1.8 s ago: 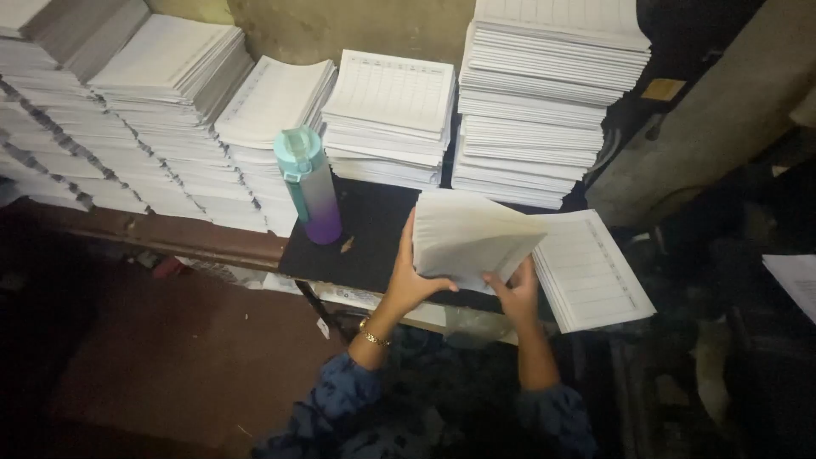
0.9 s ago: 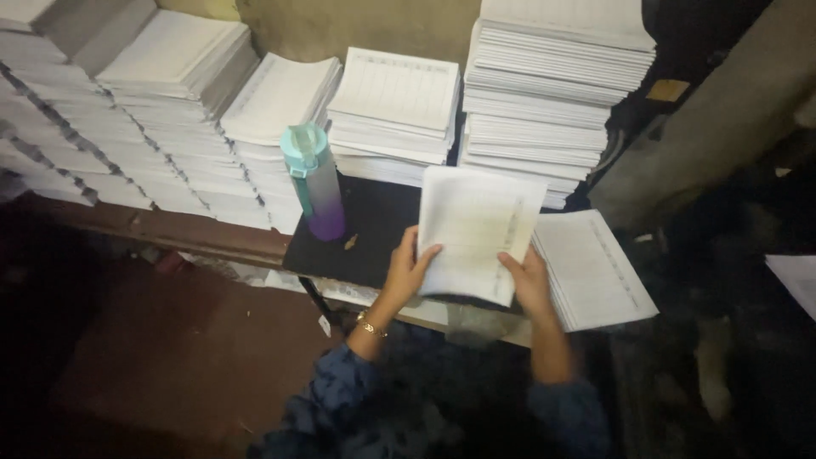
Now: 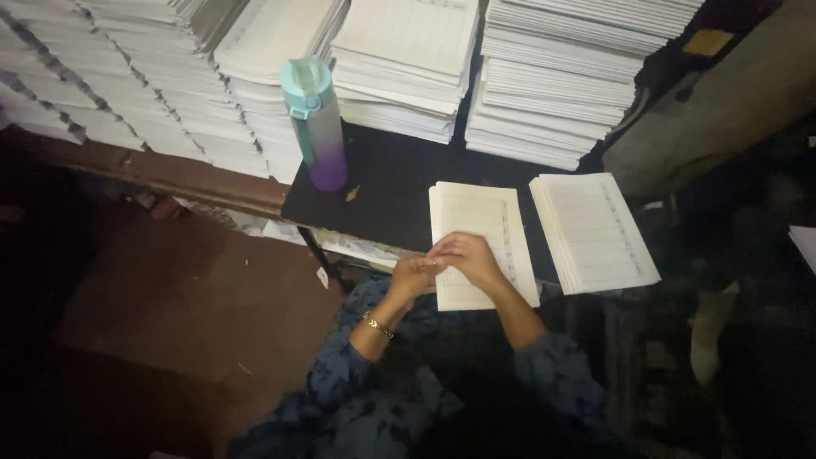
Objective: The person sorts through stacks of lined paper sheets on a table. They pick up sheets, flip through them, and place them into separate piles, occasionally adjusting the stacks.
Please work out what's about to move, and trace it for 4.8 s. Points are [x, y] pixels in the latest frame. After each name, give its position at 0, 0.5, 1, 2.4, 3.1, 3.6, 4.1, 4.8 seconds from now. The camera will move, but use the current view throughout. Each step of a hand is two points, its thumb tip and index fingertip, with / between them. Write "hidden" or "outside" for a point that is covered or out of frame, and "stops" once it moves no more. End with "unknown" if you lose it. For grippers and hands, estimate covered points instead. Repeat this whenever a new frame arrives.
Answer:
bundle of lined paper sheets: [483, 246] [483, 243] [477, 243] [491, 255] [489, 253] [482, 245] [483, 255] [503, 198]
left hand: [445, 266]/[437, 263] [448, 264]/[440, 263] [442, 261]/[437, 259] [454, 272]/[449, 274] [452, 280]/[448, 281] [442, 293]/[437, 294] [454, 266]/[447, 253] [454, 202]/[451, 183]
right hand: [434, 260]/[433, 247] [425, 226]/[427, 218] [421, 198]/[421, 188] [460, 232]/[466, 219] [438, 196]/[441, 191] [432, 181]/[432, 176] [510, 238]/[524, 222] [533, 226]/[537, 232]

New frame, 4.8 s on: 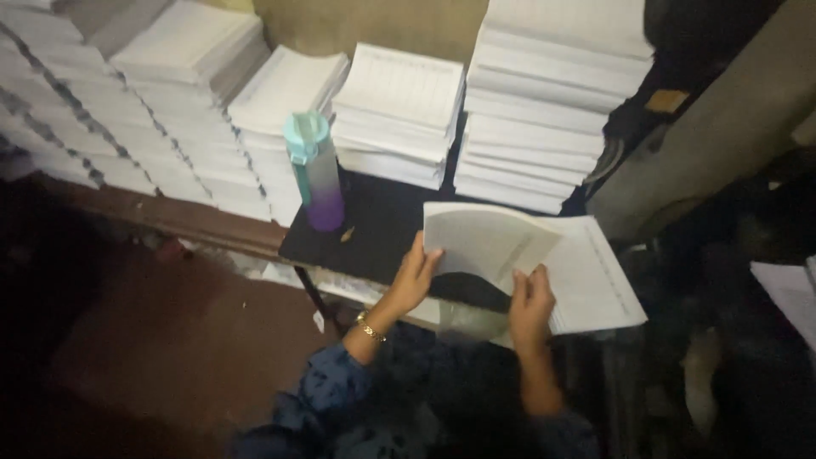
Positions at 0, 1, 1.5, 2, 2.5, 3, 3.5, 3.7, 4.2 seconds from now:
bundle of lined paper sheets: [487, 246] [459, 282] [459, 303] [426, 61] [404, 80] [405, 80] [405, 77] [400, 50] [541, 198]
left hand: [440, 250]/[438, 232] [420, 296]/[420, 276] [407, 303]/[417, 279] [393, 116]/[387, 110] [392, 106]/[386, 111] [393, 105]/[377, 111] [394, 104]/[384, 105] [394, 75]/[378, 70] [431, 211]/[456, 194]
right hand: [518, 273]/[523, 279] [500, 315]/[515, 282] [504, 334]/[507, 297] [521, 333]/[506, 316] [535, 331]/[529, 317] [527, 331]/[519, 316] [525, 334]/[515, 322] [522, 339]/[512, 329] [562, 333]/[505, 314]

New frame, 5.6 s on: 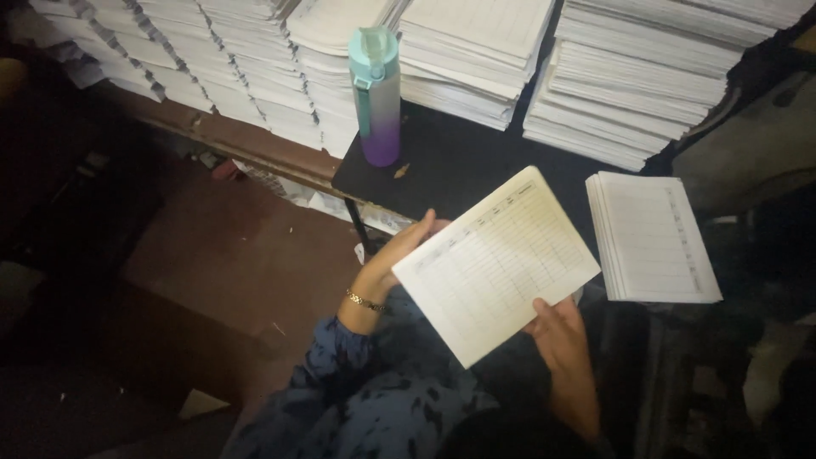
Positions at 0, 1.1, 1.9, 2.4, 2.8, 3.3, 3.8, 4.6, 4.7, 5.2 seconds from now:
bundle of lined paper sheets: [497, 264] [469, 246] outside outside outside outside [484, 9] stops
folded booklet of lined sheets: [655, 238] [655, 238] [655, 238] [655, 238] [655, 238] [655, 238] [645, 239] [497, 247] [505, 241] [466, 236]
left hand: [434, 209]/[463, 227] [433, 223]/[438, 210] [454, 23]/[444, 15] [459, 22]/[450, 28] [461, 23]/[448, 28] [466, 21]/[448, 55] [510, 222]/[508, 260] [471, 270]/[445, 232] [490, 302]/[467, 243] [458, 257]/[441, 267]
right hand: [539, 300]/[542, 267] [496, 308]/[493, 290] [538, 305]/[528, 288] [557, 299]/[545, 287] [560, 301]/[550, 287] [582, 305]/[585, 289] [593, 287]/[608, 268] [543, 289]/[535, 280] [540, 283]/[532, 271] [613, 293]/[623, 287]

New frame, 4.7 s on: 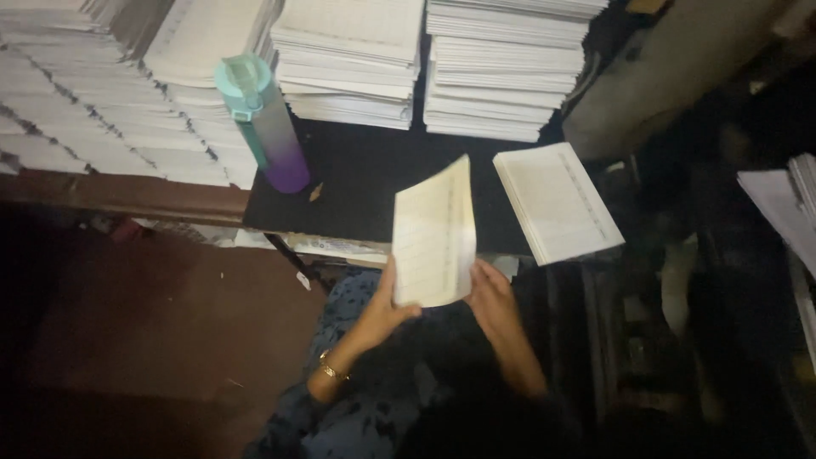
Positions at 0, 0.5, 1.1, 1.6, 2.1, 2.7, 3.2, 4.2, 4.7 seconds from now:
folded booklet of lined sheets: [433, 236] [396, 241] [405, 244] [407, 247] [401, 246] [428, 234] [431, 231] [476, 181] [451, 183]
folded section of lined sheets: [560, 201] [561, 200] [556, 203] [520, 232] [448, 251] hidden hidden hidden hidden
left hand: [431, 303]/[396, 250] [392, 266]/[379, 277] [406, 261]/[394, 267] [411, 270]/[396, 272] [406, 285]/[397, 274] [426, 308]/[396, 260] [397, 273]/[384, 249] [414, 217]/[411, 193] [412, 202]/[407, 186]
right hand: [475, 267]/[467, 258] [541, 259]/[547, 251] [538, 250]/[542, 241] [480, 268]/[485, 264] [487, 291]/[486, 279] [472, 261]/[461, 255] [471, 269]/[490, 243] [471, 226]/[502, 200] [455, 221]/[477, 207]

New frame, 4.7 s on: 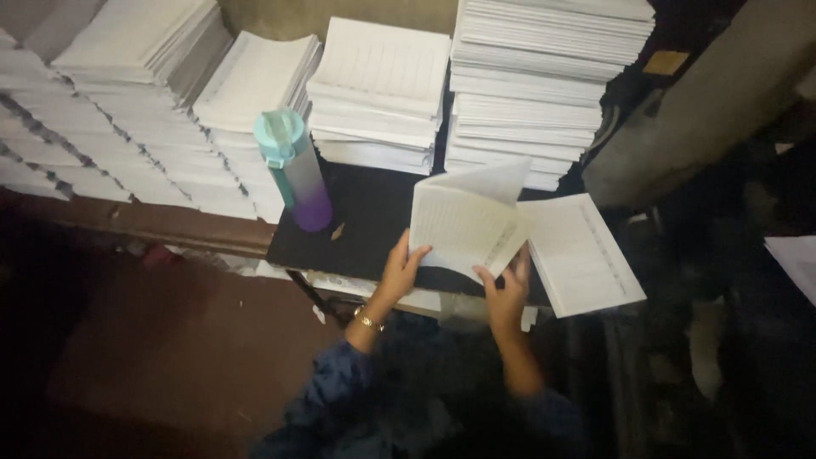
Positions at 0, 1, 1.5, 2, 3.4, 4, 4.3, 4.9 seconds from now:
folded booklet of lined sheets: [468, 227] [454, 238] [454, 241] stops
left hand: [429, 245]/[425, 228] [425, 257]/[411, 239] [441, 293]/[443, 265] [432, 278]/[422, 243] [434, 291]/[433, 272] [407, 279]/[411, 264] [419, 284]/[438, 261] [436, 305]/[438, 270]
right hand: [471, 265]/[493, 253] [469, 262]/[484, 244] [470, 265]/[484, 246] [473, 266]/[489, 242] [485, 260]/[497, 242] [487, 273]/[504, 244] [575, 281]/[592, 242] [481, 274]/[497, 246]

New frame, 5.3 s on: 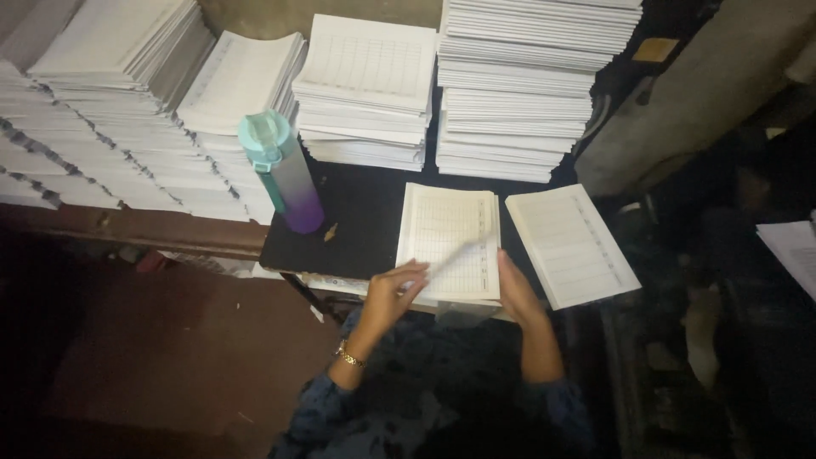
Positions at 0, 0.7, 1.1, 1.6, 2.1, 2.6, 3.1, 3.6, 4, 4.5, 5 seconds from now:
folded booklet of lined sheets: [449, 242] [449, 241] [455, 241] [451, 243] [446, 242] [457, 240] [471, 242] [448, 244] stops
left hand: [430, 285]/[429, 280] [420, 279]/[404, 272] [397, 280]/[405, 265] [442, 304]/[408, 242] [430, 296]/[430, 274] [401, 282]/[406, 263] [448, 308]/[424, 249] [433, 298]/[429, 271] [411, 282]/[419, 249] [440, 305]/[434, 261] [435, 297]/[432, 265]
right hand: [500, 246]/[494, 243] [497, 243]/[493, 243] [532, 275]/[546, 234] [477, 272]/[491, 239] [485, 252]/[493, 246] [496, 267]/[505, 240] [525, 271]/[540, 234] [475, 267]/[491, 244] [475, 271]/[491, 240] [558, 272]/[571, 230] [470, 273]/[490, 241]

